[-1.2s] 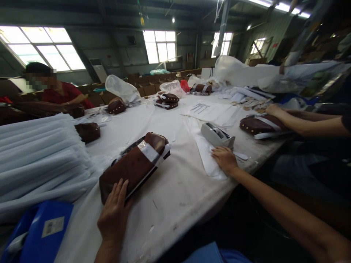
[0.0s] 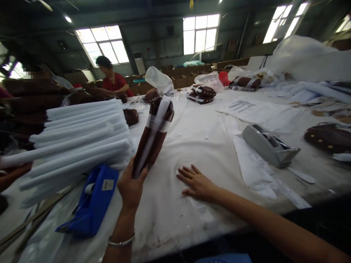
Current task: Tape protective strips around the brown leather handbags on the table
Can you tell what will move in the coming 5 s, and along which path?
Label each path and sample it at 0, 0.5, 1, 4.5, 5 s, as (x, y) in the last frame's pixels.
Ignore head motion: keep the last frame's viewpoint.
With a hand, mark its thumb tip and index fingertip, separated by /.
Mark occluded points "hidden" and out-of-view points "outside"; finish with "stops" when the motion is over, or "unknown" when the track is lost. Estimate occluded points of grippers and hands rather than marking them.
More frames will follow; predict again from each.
brown leather handbag: (154, 135) (183, 148) (195, 169) stops
translucent white protective strip: (195, 197) (190, 199) (200, 212) (168, 151) (168, 151)
left hand: (145, 166)/(134, 155) (165, 180)/(168, 170) (181, 195)/(189, 188) (186, 196)/(191, 190) (186, 197)/(191, 190)
right hand: (182, 193)/(177, 175) (194, 174)/(192, 182) (178, 150)/(179, 153) (178, 154)/(178, 153) (172, 144)/(181, 149)

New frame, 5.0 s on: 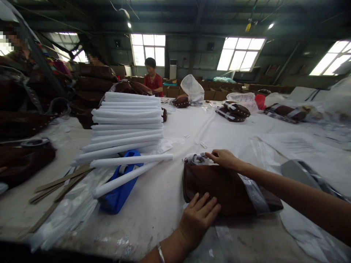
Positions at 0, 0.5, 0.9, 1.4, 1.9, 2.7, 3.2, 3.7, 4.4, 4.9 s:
brown leather handbag: (228, 188) (228, 191) (228, 193) (236, 198) (246, 201) (246, 202) (246, 200) (242, 194) stops
translucent white protective strip: (201, 158) (200, 159) (205, 160) (206, 156) (227, 190) (223, 200) (222, 198) (220, 192) (220, 194) (221, 195)
left hand: (213, 212)/(220, 207) (215, 215)/(222, 209) (217, 215)/(224, 211) (229, 228)/(236, 220) (229, 240)/(239, 230) (222, 230)/(236, 220) (222, 228)/(235, 216) (221, 220)/(231, 211) (216, 220)/(227, 212) (216, 227)/(225, 218)
right hand: (205, 153)/(211, 161) (201, 159)/(200, 163) (207, 152)/(205, 152) (199, 142)/(198, 141) (240, 204)/(230, 201) outside/(270, 256) outside outside outside (255, 254)/(245, 252)

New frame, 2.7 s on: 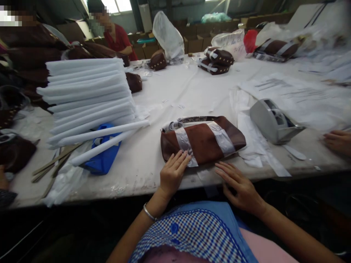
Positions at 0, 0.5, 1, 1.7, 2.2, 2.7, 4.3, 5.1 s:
brown leather handbag: (202, 142) (202, 140) (199, 137) (198, 138) (199, 138) (197, 137) stops
left hand: (184, 165)/(192, 156) (184, 164)/(192, 153) (183, 159)/(190, 150) (181, 160)/(188, 152) (181, 165)/(187, 157) (181, 166)/(186, 162) (181, 161)/(190, 149) (182, 161)/(190, 149)
right hand: (225, 184)/(214, 171) (214, 189)/(202, 186) (197, 204)/(188, 200) (200, 188)/(190, 187) (200, 172)/(189, 171) (189, 147)/(183, 147) (295, 110)/(296, 113) (298, 140)/(293, 142)

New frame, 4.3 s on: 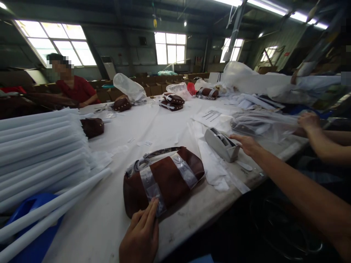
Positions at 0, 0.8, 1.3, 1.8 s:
piece of clear tape: hidden (237, 157) (244, 166) (155, 202)
right hand: (228, 136)/(230, 137) (240, 157)/(239, 159) (258, 167)/(244, 166) (157, 201)/(164, 196)

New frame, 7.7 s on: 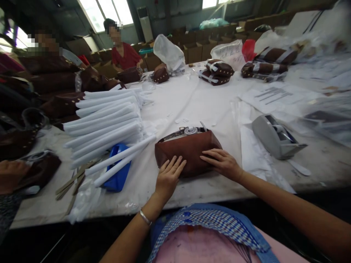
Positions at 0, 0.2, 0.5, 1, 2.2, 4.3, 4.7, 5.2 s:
brown leather handbag: (188, 152) (188, 152) (189, 150) (190, 150) (188, 146) (189, 146) (186, 144) (185, 144)
left hand: (179, 174)/(186, 162) (180, 174)/(187, 161) (184, 176)/(190, 162) (196, 161)/(198, 148) (183, 166)/(186, 162) (176, 160)/(182, 159) (173, 163)/(183, 158) (173, 161)/(184, 159)
right hand: (209, 164)/(201, 157) (208, 165)/(197, 159) (200, 165)/(192, 161) (205, 166)/(196, 164) (198, 162)/(190, 161) unknown

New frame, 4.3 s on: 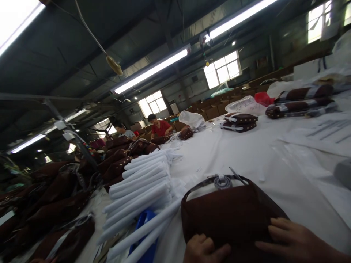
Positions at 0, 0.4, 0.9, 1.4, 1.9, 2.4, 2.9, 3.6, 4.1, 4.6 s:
brown leather handbag: (233, 216) (226, 213) (225, 212) (223, 210) (223, 209) (219, 202) (217, 200) (219, 202) (218, 189) (258, 246)
left hand: (220, 246)/(228, 244) (215, 252)/(228, 243) (215, 248)/(231, 244) (217, 250)/(230, 243) (214, 217)/(205, 197) (214, 214)/(205, 194) (222, 214)/(213, 195) (214, 210)/(207, 193) unknown

